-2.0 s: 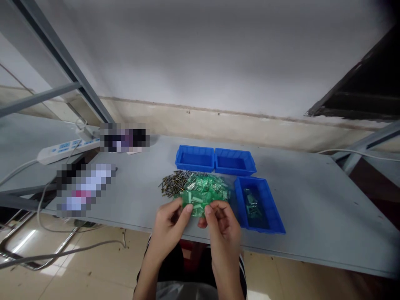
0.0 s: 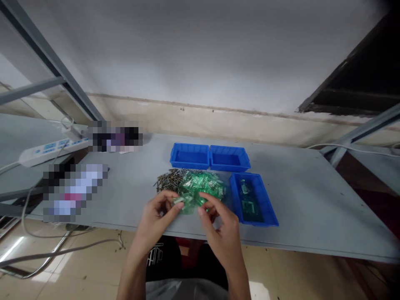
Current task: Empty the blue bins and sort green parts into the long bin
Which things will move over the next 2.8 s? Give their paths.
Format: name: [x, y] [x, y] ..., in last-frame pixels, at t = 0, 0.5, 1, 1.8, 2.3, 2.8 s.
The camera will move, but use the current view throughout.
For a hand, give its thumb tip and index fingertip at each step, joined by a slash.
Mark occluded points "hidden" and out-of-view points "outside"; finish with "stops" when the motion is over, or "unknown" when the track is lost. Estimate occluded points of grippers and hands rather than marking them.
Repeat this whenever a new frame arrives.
small green plastic bag of parts: [190, 201] [195, 205] [197, 202] [198, 204] [198, 205] [251, 206]
left hand: [181, 203]/[178, 201] [190, 201]/[189, 201] [190, 202]/[190, 200] [191, 202]/[191, 202] [187, 201]/[193, 200] [135, 178]/[133, 172]
right hand: [201, 208]/[199, 196] [202, 205]/[202, 213] [206, 204]/[204, 193] [205, 201]/[203, 202] [214, 204]/[208, 204] [282, 212]/[279, 202]

